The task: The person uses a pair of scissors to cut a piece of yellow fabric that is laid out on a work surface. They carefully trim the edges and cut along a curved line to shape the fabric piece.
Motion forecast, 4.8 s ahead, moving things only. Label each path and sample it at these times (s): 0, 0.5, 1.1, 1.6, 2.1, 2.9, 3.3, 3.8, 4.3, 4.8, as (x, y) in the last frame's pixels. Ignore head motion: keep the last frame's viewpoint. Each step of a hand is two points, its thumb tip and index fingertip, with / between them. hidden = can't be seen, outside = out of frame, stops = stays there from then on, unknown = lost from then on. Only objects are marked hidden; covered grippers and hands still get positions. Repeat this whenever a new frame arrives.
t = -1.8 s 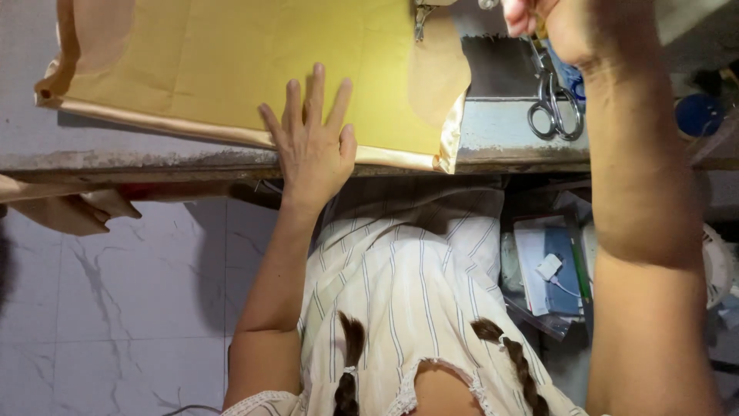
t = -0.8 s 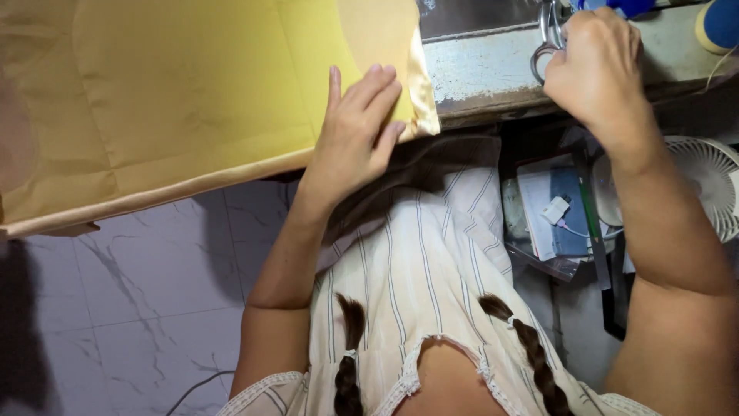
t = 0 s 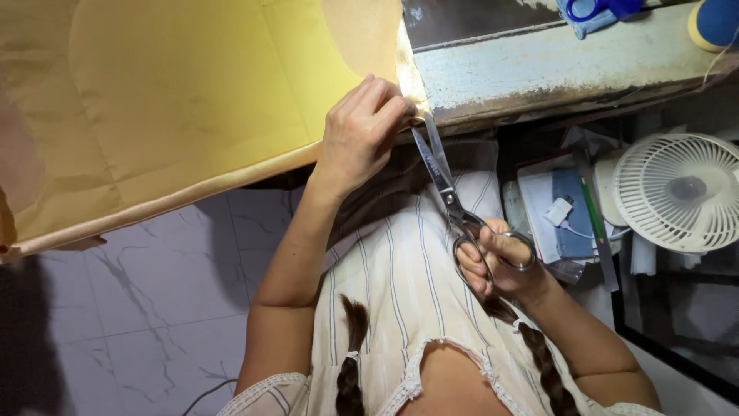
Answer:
large metal scissors: (451, 201) (438, 175) (439, 169) (460, 167) (476, 226) (521, 177) (479, 226) (448, 217) (448, 209) (443, 209)
yellow fabric piece with satin backing: (185, 81) (186, 78) (189, 78) (188, 83) (185, 121) (211, 122) (223, 105) (218, 86) stops
left hand: (403, 106)/(405, 111) (406, 112)/(407, 120) (407, 112)/(410, 120) (409, 101)/(413, 85) (361, 216)/(362, 211) (380, 158)/(372, 148) (410, 132)/(418, 129) (411, 142)/(422, 137) (416, 149)/(426, 147) (417, 150)/(428, 148)
right hand: (484, 233)/(476, 260) (456, 187)/(442, 222) (450, 183)/(460, 221) (494, 187)/(471, 223) (488, 268)/(513, 263) (539, 216)/(565, 209) (513, 266)/(486, 274) (485, 251)/(444, 272) (480, 247)/(440, 261) (479, 242)/(443, 260)

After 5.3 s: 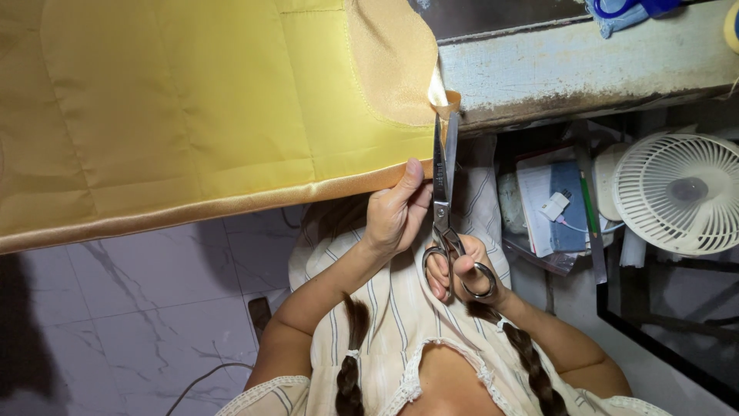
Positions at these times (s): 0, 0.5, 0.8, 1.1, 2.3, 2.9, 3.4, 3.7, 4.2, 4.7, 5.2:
large metal scissors: (442, 220) (460, 216) (520, 196) (531, 184) (489, 163) (469, 177) (468, 178) (468, 179) (454, 190) (445, 205) (438, 210)
yellow fabric piece with satin backing: (191, 87) (189, 89) (186, 103) (202, 122) (203, 119) (191, 121) (188, 123) (189, 126) (200, 124) (200, 124) (191, 121)
left hand: (415, 157)/(429, 152) (409, 167)/(414, 157) (397, 183)/(401, 163) (394, 188)/(391, 167) (397, 189)/(398, 171) (399, 188)/(402, 173) (400, 189)/(405, 175) (398, 192)/(403, 183) (366, 176)/(345, 153) (369, 175)/(349, 152) (361, 193)/(396, 208)
right hand: (470, 262)/(443, 274) (496, 254)/(463, 273) (547, 238)/(531, 237) (560, 230)/(586, 208) (523, 212)/(560, 164) (487, 218)/(520, 192) (488, 220)/(517, 202) (488, 224)/(526, 196) (460, 228)/(489, 224) (434, 233)/(457, 237) (426, 235)/(445, 243)

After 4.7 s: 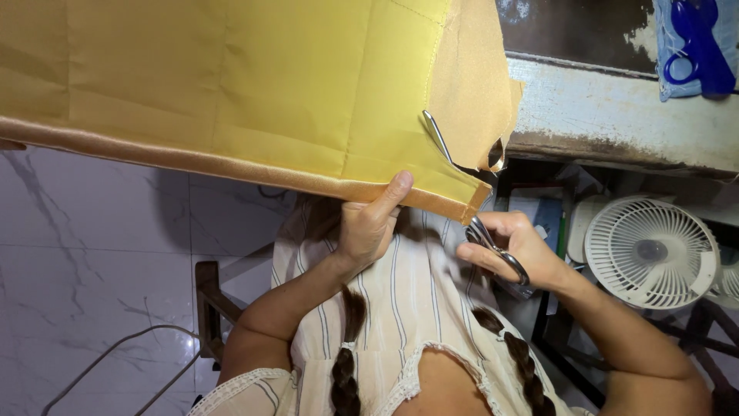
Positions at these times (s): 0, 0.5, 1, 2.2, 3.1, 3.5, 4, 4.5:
large metal scissors: (475, 223) (467, 226) (481, 240) (500, 234) (524, 238) (481, 232) (488, 232) (473, 234)
yellow fabric piece with satin backing: (242, 67) (246, 62) (286, 55) (310, 57) (268, 59) (246, 59) (250, 57) (258, 60)
left hand: (407, 174)/(390, 144) (404, 192)/(429, 215) (489, 202)/(526, 176) (532, 157)/(520, 166) (461, 231)/(462, 133) (388, 159)/(429, 133) (399, 163)/(433, 136) (411, 177)/(437, 143)
right hand: (457, 248)/(478, 257) (449, 249)/(466, 261) (472, 280)/(481, 288) (482, 262)/(519, 273) (507, 271)/(549, 281) (482, 278)/(498, 280) (485, 257)/(500, 265) (458, 252)/(479, 278)

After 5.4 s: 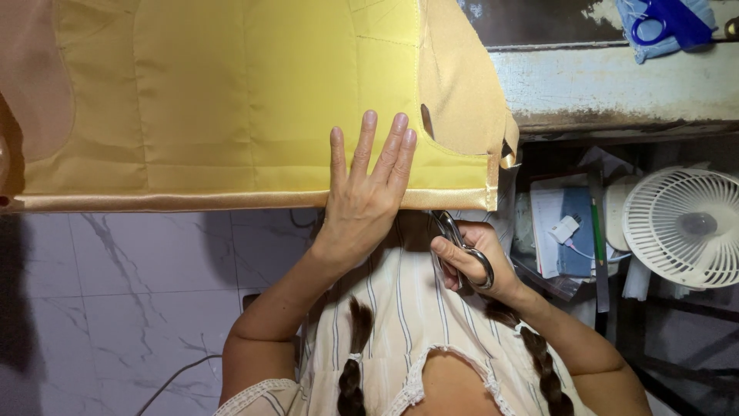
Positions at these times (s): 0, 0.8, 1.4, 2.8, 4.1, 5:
large metal scissors: (445, 220) (444, 220) (446, 219) (440, 218) (439, 217) (445, 236)
left hand: (394, 171)/(413, 133) (393, 168)/(413, 132) (392, 168)/(412, 132) (399, 174)/(415, 130) (401, 170)/(420, 121) (388, 199)/(413, 139)
right hand: (432, 241)/(454, 265) (435, 230)/(445, 259) (432, 226)/(440, 241) (414, 225)/(424, 250) (405, 197)/(395, 193) (419, 212)/(414, 217)

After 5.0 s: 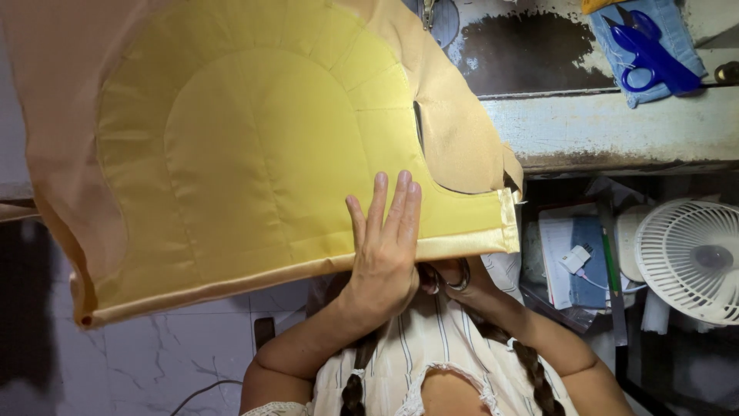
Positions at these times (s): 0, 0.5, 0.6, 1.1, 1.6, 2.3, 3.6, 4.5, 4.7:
large metal scissors: (450, 273) (466, 255) (468, 254) (421, 116) (427, 116) (425, 121) (398, 93) (427, 152) (430, 172)
yellow fabric piece with satin backing: (260, 144) (257, 139) (257, 139) (247, 133) (238, 127) (244, 123) (257, 137) (252, 140) (249, 143)
left hand: (394, 240)/(416, 187) (412, 183)/(401, 129) (382, 114)/(384, 72) (382, 84)/(366, 19) (379, 86)/(363, 18) (380, 86)/(363, 18) (371, 80)/(361, 17) (378, 98)/(351, 28) (380, 125)/(363, 53)
right hand: (425, 249)/(421, 253) (435, 242)/(444, 268) (437, 240)/(450, 263) (435, 236)/(441, 258) (437, 228)/(443, 246) (458, 231)/(463, 245) (463, 240)/(466, 250) (438, 202)/(445, 211) (431, 219)/(456, 224)

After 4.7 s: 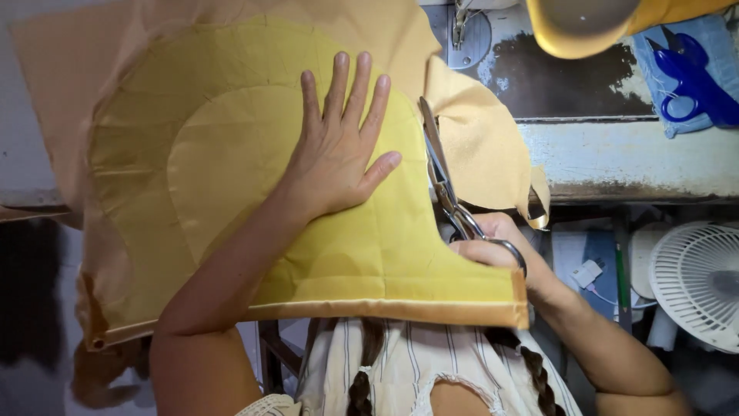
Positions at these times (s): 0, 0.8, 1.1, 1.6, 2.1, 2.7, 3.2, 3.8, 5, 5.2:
large metal scissors: (449, 201) (469, 231) (465, 236) (451, 226) (454, 228) (456, 219) (454, 210) (455, 205) (465, 193) (466, 192)
yellow fabric piece with satin backing: (266, 173) (260, 176) (256, 165) (259, 160) (260, 161) (255, 164) stops
left hand: (401, 155)/(387, 79) (436, 131)/(488, 87) (448, 118)/(442, 103) (452, 118)/(440, 98) (453, 115)/(441, 100) (436, 83)/(418, 64) (438, 77)/(418, 60) (440, 75)/(422, 59) (437, 70)/(426, 59) (437, 68)/(425, 59)
right hand: (448, 250)/(474, 257) (464, 277)/(490, 288) (457, 275)/(481, 285) (441, 260)/(465, 273) (443, 259)/(468, 276) (447, 259)/(470, 275) (447, 249)/(471, 263) (453, 247)/(473, 257) (468, 232)/(498, 240) (468, 229)/(504, 237)

